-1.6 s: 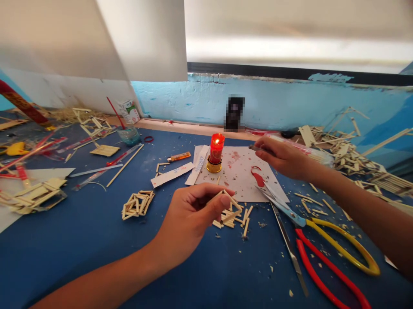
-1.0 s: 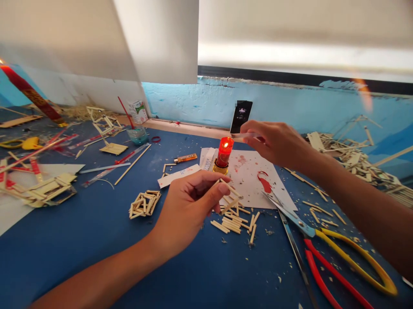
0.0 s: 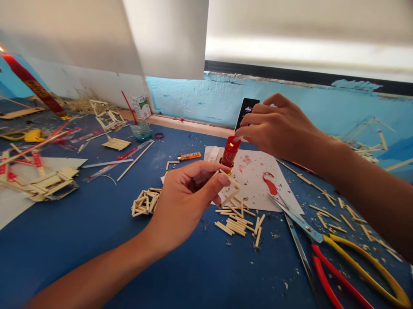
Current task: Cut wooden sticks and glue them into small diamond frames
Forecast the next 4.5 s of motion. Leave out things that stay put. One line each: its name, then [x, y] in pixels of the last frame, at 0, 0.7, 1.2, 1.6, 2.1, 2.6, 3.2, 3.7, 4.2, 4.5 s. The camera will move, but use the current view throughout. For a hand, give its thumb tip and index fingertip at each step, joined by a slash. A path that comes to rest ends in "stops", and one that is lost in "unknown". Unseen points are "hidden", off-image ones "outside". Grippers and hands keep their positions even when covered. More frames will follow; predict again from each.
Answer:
small diamond frame of wooden sticks: [226, 187] [226, 189] [227, 189] [227, 189] [227, 189] [226, 189] [235, 204] [244, 215] [248, 217] [247, 218]
short glue stick with a blackened tip: [241, 137] [240, 138] [239, 138] [240, 138] hidden hidden [287, 208] [275, 216] [268, 218] [266, 214]
left hand: [230, 174]/[233, 176] [231, 176]/[234, 178] [231, 178]/[234, 178] [233, 176]/[237, 176] [232, 177]/[236, 178] [232, 176]/[234, 176] [240, 183]/[242, 185] [247, 192]/[248, 193] [251, 194]/[253, 196] [251, 197]/[253, 199]

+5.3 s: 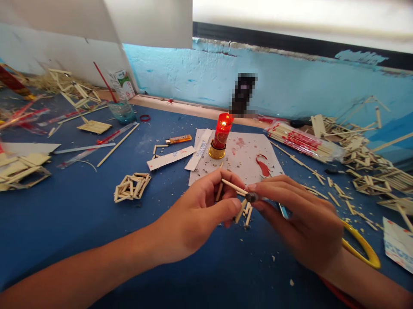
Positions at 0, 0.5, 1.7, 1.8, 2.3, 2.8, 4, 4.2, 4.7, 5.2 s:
small diamond frame of wooden sticks: [232, 200] [233, 203] [233, 201] [232, 202] [235, 204] [233, 201] [221, 139] [217, 120] stops
short glue stick with a blackened tip: [252, 197] [255, 200] [252, 200] [252, 201] [256, 204] [256, 205] [249, 138] [240, 117] [233, 112] [234, 111]
left hand: [250, 201]/[244, 194] [254, 207]/[244, 197] [261, 218]/[246, 196] [260, 216]/[247, 198] [256, 208]/[251, 202] [259, 212]/[251, 200] [248, 146]/[231, 137] [235, 122]/[222, 116] [232, 124]/[218, 115] [230, 127]/[221, 119]
right hand: [256, 201]/[250, 196] [258, 204]/[251, 199] [255, 204]/[251, 201] [255, 205]/[251, 201] [257, 207]/[253, 203] [258, 208]/[253, 203] [249, 148]/[247, 143] [244, 121]/[242, 119] [240, 115]/[237, 115] [239, 116]/[236, 113]

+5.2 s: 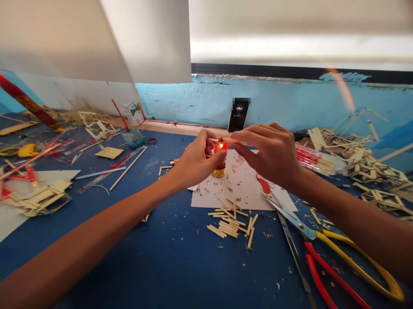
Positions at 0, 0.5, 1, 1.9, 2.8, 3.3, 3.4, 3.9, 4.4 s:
small diamond frame of wooden sticks: [212, 146] [208, 143] [208, 144] [266, 245] [263, 234] [261, 234] [262, 234] [258, 236] [263, 242]
short glue stick with a blackened tip: [228, 140] [234, 136] [235, 135] [254, 175] stops
left hand: [226, 152]/[218, 146] [216, 150]/[212, 141] [217, 153]/[210, 136] [303, 302]/[288, 196] [261, 233]/[258, 234] [260, 234]/[258, 237] [257, 229]/[256, 232] [250, 228]/[259, 229] [259, 238]/[264, 238]
right hand: [233, 144]/[230, 140] [240, 138]/[237, 137] [244, 134]/[236, 135] [277, 247]/[270, 252] [273, 237]/[272, 247] [269, 235]/[267, 246] [269, 236]/[267, 242] [286, 236]/[279, 224] [270, 245]/[265, 235]

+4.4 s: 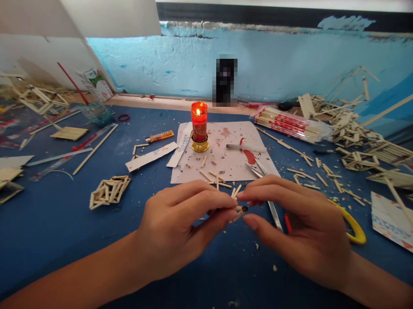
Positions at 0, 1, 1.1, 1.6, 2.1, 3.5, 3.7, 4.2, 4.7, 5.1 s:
small diamond frame of wooden sticks: [237, 211] [232, 218] [231, 217] [229, 211] [227, 209] [175, 130] [169, 132] [228, 182] [242, 211] [240, 220]
left hand: [233, 207]/[237, 207] [230, 209]/[236, 209] [228, 208]/[235, 210] [227, 201]/[234, 203] [225, 198]/[232, 202] [179, 121]/[171, 115] [173, 124]/[162, 119] [230, 165]/[225, 164] [244, 194]/[236, 192] [243, 201]/[236, 201]
right hand: [245, 214]/[239, 204] [246, 207]/[244, 212] [248, 204]/[248, 211] [256, 197]/[257, 195] [261, 189]/[257, 196] [209, 90]/[208, 93] [222, 77]/[219, 78] [315, 157]/[295, 154] [286, 174]/[281, 184] [278, 198]/[283, 195]

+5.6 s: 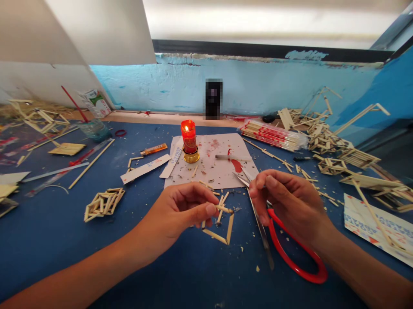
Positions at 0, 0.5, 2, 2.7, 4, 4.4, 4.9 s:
small diamond frame of wooden sticks: [219, 224] [218, 223] [222, 214] [232, 224] [148, 143] [146, 157] [218, 204]
left hand: [222, 208]/[217, 208] [222, 206]/[217, 206] [222, 209]/[216, 207] [227, 216]/[220, 212] [151, 135]/[147, 136] [154, 152]/[146, 153] [212, 207]/[209, 208]
right hand: [262, 178]/[257, 193] [249, 199]/[259, 205] [260, 175]/[242, 164] [252, 212]/[240, 204] [205, 116]/[210, 124] [232, 136]/[229, 140] [234, 206]/[234, 200]

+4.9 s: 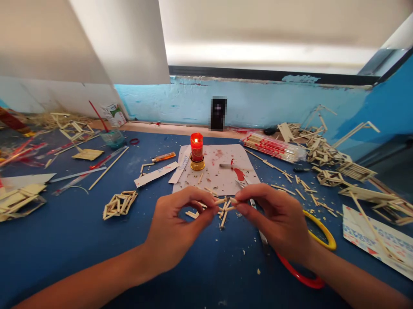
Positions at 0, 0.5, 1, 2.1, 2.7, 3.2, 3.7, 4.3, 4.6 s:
small diamond frame of wooden sticks: [224, 204] [223, 216] [216, 216] [222, 214] [210, 210] [209, 220] [209, 218] stops
left hand: [218, 207]/[216, 207] [218, 218]/[216, 217] [216, 219]/[218, 219] [224, 215]/[218, 209] [213, 199]/[209, 199] [216, 200]/[213, 205] stops
right hand: [238, 206]/[237, 200] [242, 210]/[236, 211] [242, 206]/[229, 199] [232, 215]/[228, 216] [250, 184]/[263, 212] [243, 191]/[236, 196] [245, 195]/[236, 191] [244, 199]/[241, 202] [244, 201]/[253, 218]

